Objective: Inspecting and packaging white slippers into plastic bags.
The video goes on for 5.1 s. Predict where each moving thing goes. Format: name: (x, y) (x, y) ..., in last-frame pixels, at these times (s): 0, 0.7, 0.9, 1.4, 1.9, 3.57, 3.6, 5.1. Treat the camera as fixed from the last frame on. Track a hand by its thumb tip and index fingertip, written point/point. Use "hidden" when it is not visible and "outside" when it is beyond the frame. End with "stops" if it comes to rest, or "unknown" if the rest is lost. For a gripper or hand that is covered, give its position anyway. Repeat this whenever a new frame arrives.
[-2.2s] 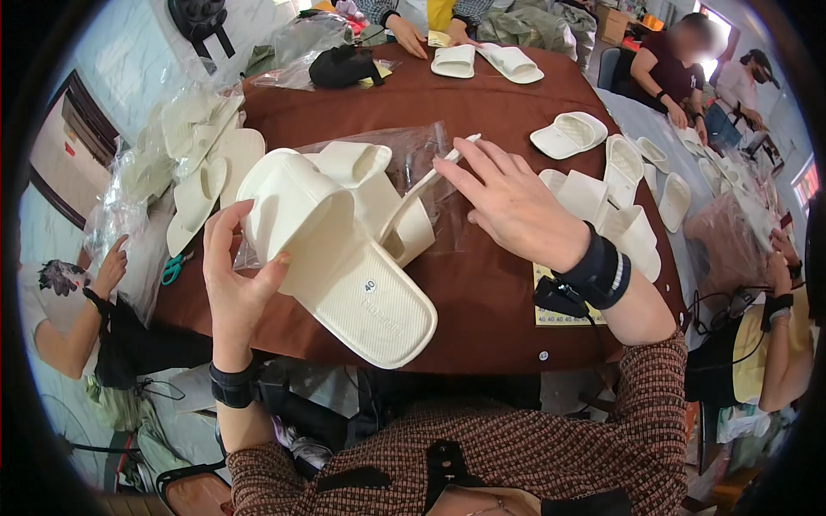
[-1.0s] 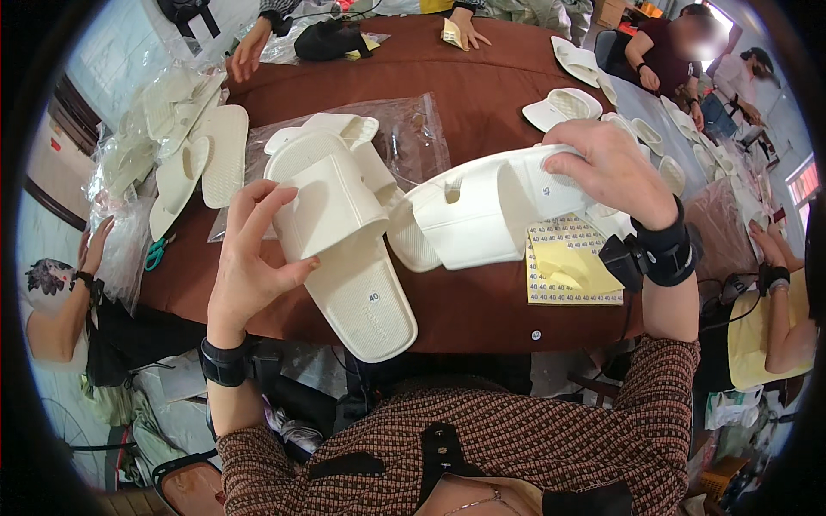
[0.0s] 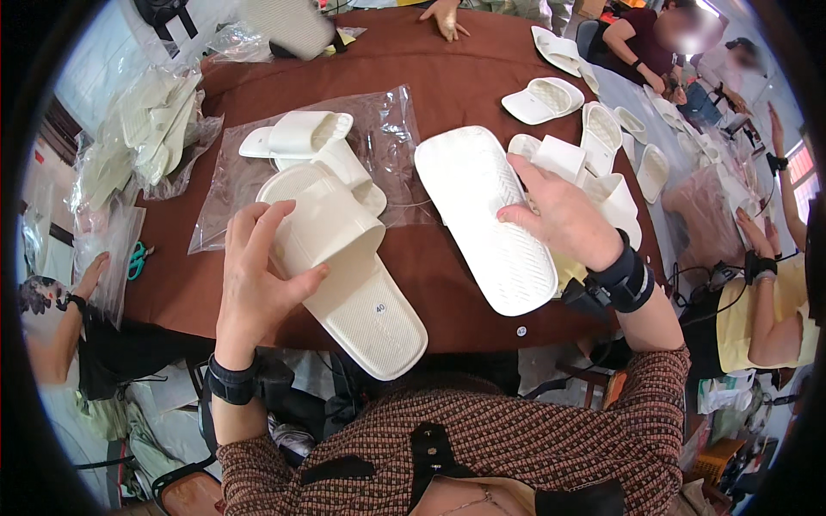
white slipper with textured footbed: (343, 267) (357, 266) (368, 265) (388, 250) (410, 252) (378, 233) (378, 233) (380, 225)
white slipper with textured footbed: (484, 217) (473, 172) (478, 169) (483, 191) (495, 189) (464, 221) stops
left hand: (313, 271)/(288, 205) (331, 271)/(306, 208) (341, 269)/(317, 208) (363, 251)/(338, 189) (378, 246)/(363, 185) (455, 337)/(470, 311) (461, 338)/(477, 311) (467, 338)/(487, 306)
right hand: (507, 211)/(515, 160) (500, 241)/(483, 184) (513, 225)/(495, 173) (543, 181)/(534, 134) (533, 208)/(526, 164) (495, 249)/(479, 232) (495, 249)/(479, 232) (486, 246)/(470, 231)

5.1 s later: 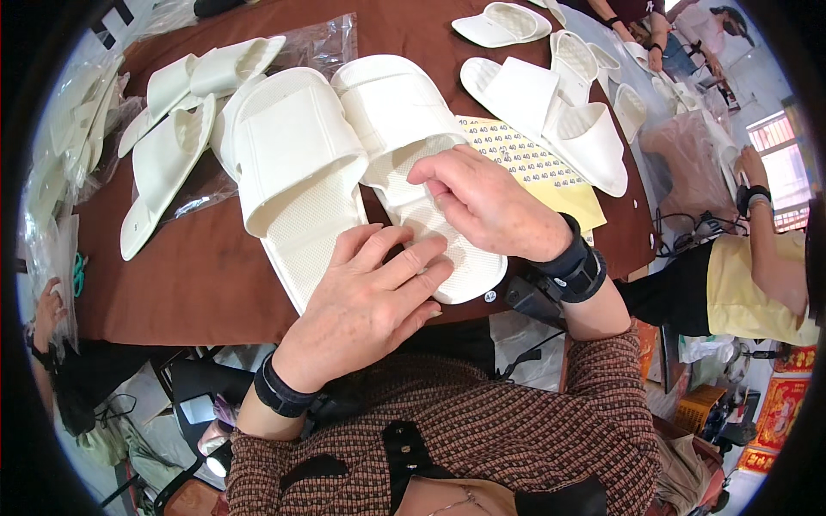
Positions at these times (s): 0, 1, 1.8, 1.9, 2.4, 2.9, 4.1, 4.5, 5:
white slipper with textured footbed: (299, 178) (304, 183) (304, 186) (306, 188) (290, 184) (311, 196) (605, 49) hidden hidden
white slipper with textured footbed: (410, 155) (409, 156) (412, 154) (411, 156) (407, 143) (418, 147) (633, 39) hidden hidden
white quilted slipper, size 40 sticker: (165, 168) (165, 168) (165, 168) (165, 168) (165, 168) (165, 168) (165, 168) (168, 172) (112, 109)
left hand: (425, 310)/(447, 269) (431, 313)/(438, 276) (430, 310)/(439, 273) (434, 314)/(442, 277) (407, 314)/(414, 289) (231, 243)/(230, 229) (208, 236)/(188, 215) (163, 192)/(149, 176) (93, 141)/(98, 134)
right hand: (441, 191)/(417, 173) (431, 208)/(415, 190) (429, 210)/(413, 185) (430, 212)/(419, 190) (429, 195)/(417, 177) (371, 216)/(348, 169) (558, 82)/(552, 69) (529, 122)/(518, 104) (525, 163)/(514, 141)

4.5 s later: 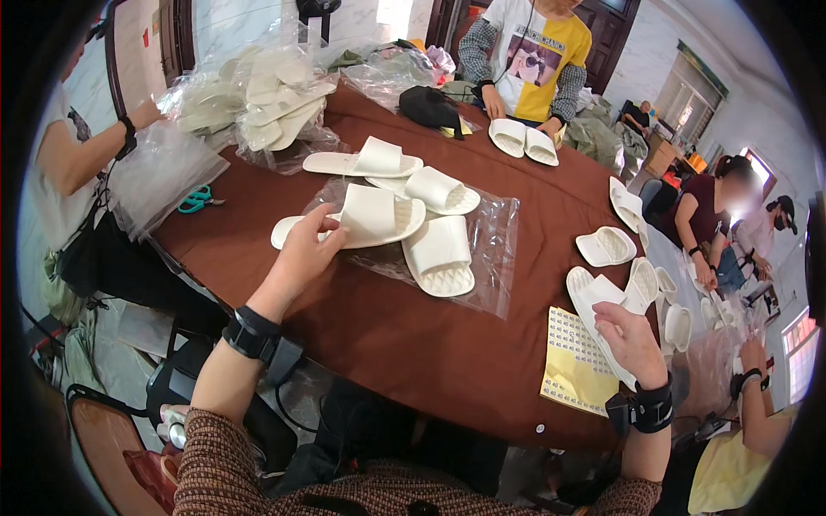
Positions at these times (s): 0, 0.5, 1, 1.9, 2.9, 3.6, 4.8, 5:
white quilted slipper, size 40 sticker: (357, 222) (366, 145) (428, 124) (490, 356) (501, 355) (521, 348) stops
white quilted slipper, size 42 sticker: (365, 161) (365, 161) (403, 209) (430, 276) (444, 311) (466, 314) (473, 309) (473, 311)
left hand: (343, 231)/(334, 209) (335, 148)/(337, 146) (359, 109)/(374, 103) (459, 341)/(471, 329) (408, 339)/(420, 300) (433, 351)/(439, 320) (464, 416)/(488, 394) (465, 417)/(488, 395)
right hand: (602, 324)/(599, 310) (591, 349)/(589, 334) (580, 351)/(579, 325) (544, 325)/(539, 300) (549, 326)/(560, 293) (570, 317)/(577, 293) (531, 386)/(534, 367) (532, 385)/(536, 366)

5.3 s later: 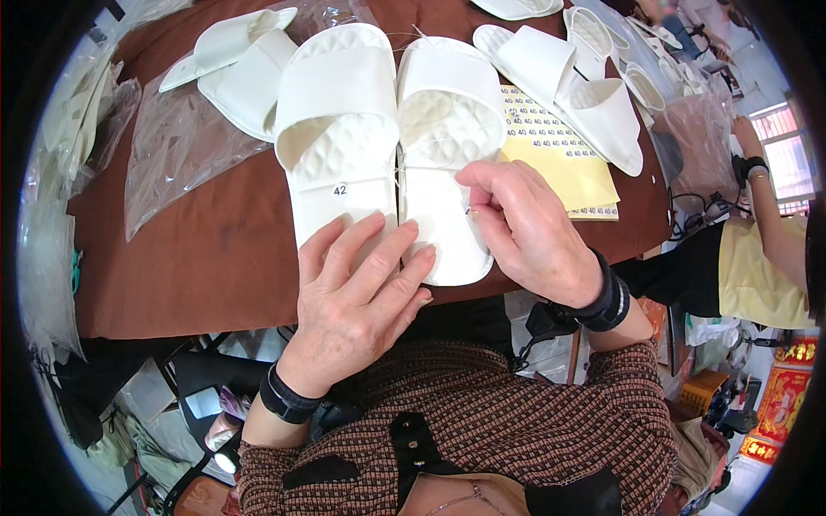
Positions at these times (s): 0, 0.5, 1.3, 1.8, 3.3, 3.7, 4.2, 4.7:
right hand: (484, 206)/(468, 174) (479, 205)/(469, 183) (443, 176)/(424, 154) (457, 180)/(442, 163) (472, 222)/(458, 200) (485, 240)/(464, 218) (473, 227)/(453, 205) (527, 157)/(521, 116)

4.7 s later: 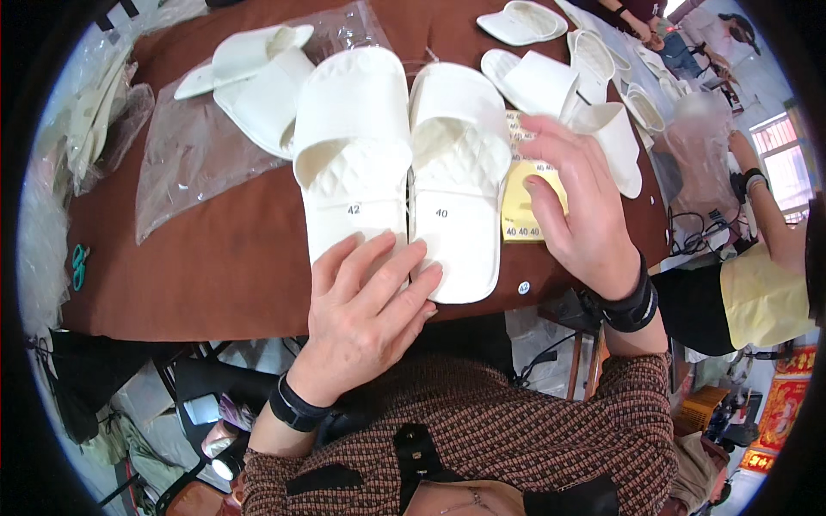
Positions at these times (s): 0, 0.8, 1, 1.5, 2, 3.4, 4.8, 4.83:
white quilted slipper, size 40 sticker: (457, 178) (542, 122) (607, 42) (603, 52) (583, 47) stops
white quilted slipper, size 42 sticker: (354, 165) (350, 185) (483, 109) hidden hidden hidden hidden hidden
white quilted slipper, size 42 sticker: (244, 58) (244, 58) (244, 58) (244, 58) (244, 58) (290, 127) stops
white quilted slipper, size 42 sticker: (265, 103) (265, 103) (265, 103) (265, 103) (265, 103) (368, 194) (370, 182) (371, 183)
clear plastic bag: (239, 132) (239, 132) (239, 132) (239, 132) (241, 119) (139, 151) (132, 163) (132, 162)
yellow size sticker sheet: (529, 181) (529, 181) (590, 136) (534, 159) stops
left hand: (416, 308)/(433, 273) (336, 304)/(343, 285) (308, 284)/(308, 260) (268, 203)/(259, 158) (230, 205)/(219, 173) (114, 211)/(112, 220) (117, 171)/(109, 180) (116, 173)/(108, 184)
right hand: (529, 187)/(525, 149) (603, 72)/(575, 3) (663, 10)/outside (643, 14)/outside (365, 67)/(347, 36) (400, 159)/(395, 132) (417, 180)/(405, 149) (414, 180)/(402, 148)

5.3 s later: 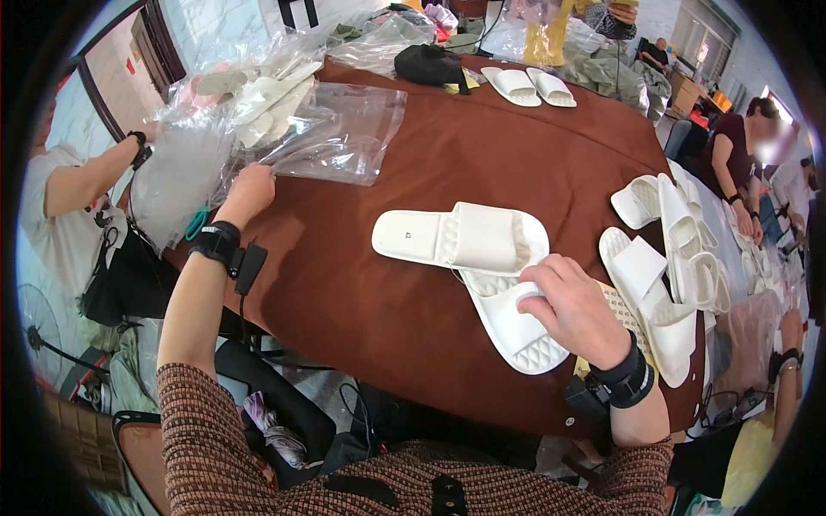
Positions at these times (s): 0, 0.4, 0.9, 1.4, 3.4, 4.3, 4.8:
white quilted slipper, size 42 sticker: (461, 239) (461, 239) (461, 239) (461, 239) (465, 243) (457, 297) (465, 282)
white quilted slipper, size 42 sticker: (514, 320) (516, 321) (516, 321) (515, 320) (495, 352) (519, 326) (531, 308)
clear plastic bag: (329, 134) (322, 137) (306, 142) (295, 145) (331, 144) stops
left hand: (271, 177)/(266, 179) (271, 194)/(268, 189) (259, 200)/(251, 199) (253, 203)/(241, 199) (394, 282)/(425, 194) (432, 374)/(420, 297) (463, 374)/(461, 315)
right hand: (526, 305)/(529, 281) (525, 307)/(528, 281) (525, 307)/(529, 281) (526, 306)/(529, 279) (525, 325)/(534, 314) (538, 298)/(534, 256) (543, 286)/(534, 257)

